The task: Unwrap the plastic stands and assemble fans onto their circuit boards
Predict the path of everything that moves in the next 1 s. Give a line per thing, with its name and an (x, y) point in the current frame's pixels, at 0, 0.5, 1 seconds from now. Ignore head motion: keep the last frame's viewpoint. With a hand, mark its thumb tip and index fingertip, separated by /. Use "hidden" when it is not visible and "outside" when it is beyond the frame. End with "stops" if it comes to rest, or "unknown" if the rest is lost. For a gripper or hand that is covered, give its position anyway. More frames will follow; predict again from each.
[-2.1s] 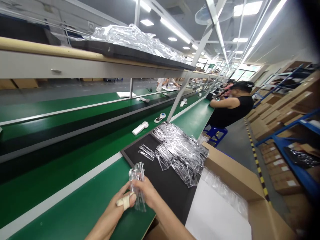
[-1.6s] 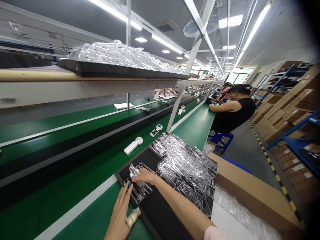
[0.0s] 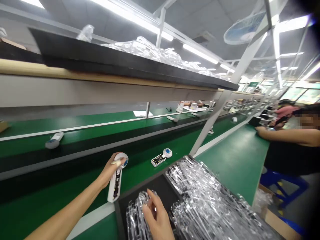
white handheld fan: (118, 176) (38, 239) outside
clear plastic stand: (151, 202) (83, 219) outside
left hand: (125, 159)/(125, 154) (77, 190)/(87, 173) (79, 223)/(87, 208)
right hand: (146, 204)/(145, 193) (81, 231)/(98, 199) (100, 226)/(103, 208)

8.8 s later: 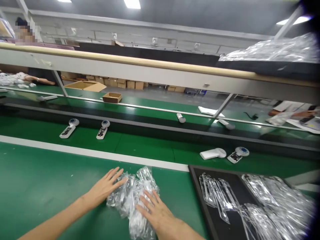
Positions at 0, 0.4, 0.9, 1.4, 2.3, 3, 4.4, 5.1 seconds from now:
bundle of clear plastic bags with stands: (135, 200) (138, 201) (136, 206) (136, 206) (139, 207) (139, 206) (138, 212) (137, 216)
clear plastic stand bag: (116, 192) (102, 190) (99, 188) (101, 192) (118, 197) (120, 169) (110, 191) (112, 223)
clear plastic stand bag: hidden (143, 174) (157, 184) (159, 212) hidden hidden hidden hidden
left hand: (102, 187)/(126, 180) (87, 187)/(112, 178) (91, 174)/(93, 169) (102, 174)/(102, 178) (131, 180)/(132, 182) (110, 169)/(108, 171) (126, 171)/(126, 161) (129, 197)/(131, 200)
right hand: (153, 237)/(136, 208) (144, 177)/(144, 163) (156, 170)/(155, 173) (153, 185)/(150, 185) (154, 189)/(147, 182) (154, 182)/(152, 183) (131, 167)/(130, 173) (153, 202)/(148, 204)

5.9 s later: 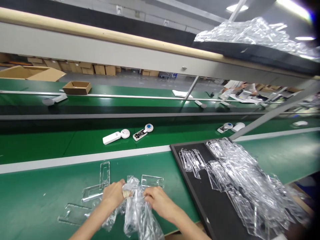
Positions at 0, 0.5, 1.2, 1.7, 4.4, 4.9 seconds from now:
bundle of clear plastic bags with stands: (135, 208) (132, 201) (118, 182) (103, 178) hidden hidden
white handheld fan: (117, 137) (117, 137) (117, 137) (117, 137) (117, 137) outside
left hand: (127, 189)/(124, 187) (124, 184)/(124, 186) (105, 180)/(108, 180) (99, 173)/(97, 170) unknown
right hand: (150, 197)/(143, 197) (149, 189)/(145, 192) (155, 176)/(151, 182) (152, 168)/(151, 176) (105, 162)/(112, 155) unknown

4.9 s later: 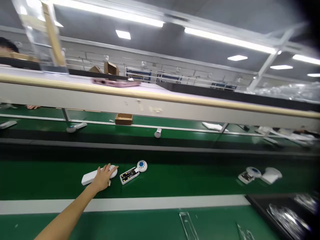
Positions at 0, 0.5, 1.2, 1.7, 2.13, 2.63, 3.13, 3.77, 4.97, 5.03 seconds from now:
white handheld fan: (99, 175) (77, 198) (111, 239) (122, 224) outside outside (153, 222) (128, 167) (102, 175) (102, 175)
white handheld fan: (134, 172) (134, 172) (134, 172) (134, 172) (134, 172) (134, 172) (134, 172) (134, 172) (104, 193) (101, 195)
clear plastic stand: hidden outside outside outside outside (182, 238) (169, 223) (129, 174) (105, 183) (105, 183)
left hand: (110, 179)/(118, 166) (81, 172)/(90, 165) (109, 209)/(116, 196) (120, 210)/(127, 195) (145, 228)/(139, 217) outside/(159, 219) (159, 222)/(154, 212) (125, 166)/(120, 167) unknown

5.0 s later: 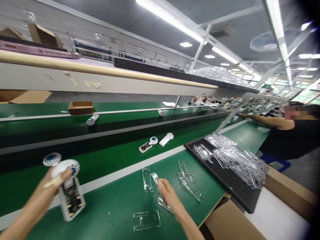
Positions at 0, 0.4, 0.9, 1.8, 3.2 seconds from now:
white handheld fan: (70, 189) (159, 166) (157, 167) hidden (95, 159)
white handheld fan: (148, 145) (148, 145) (148, 145) (148, 145) (145, 153)
clear plastic stand: (157, 182) (152, 176) (155, 176) hidden (99, 162)
clear plastic stand: (147, 180) hidden hidden (148, 182) (145, 161)
left hand: (74, 166)/(72, 163) (147, 159)/(143, 159) (154, 165)/(148, 164) unknown
right hand: (158, 182)/(156, 182) (152, 183)/(150, 168) (157, 180)/(154, 164) (157, 189)/(146, 179) (150, 165)/(151, 151)

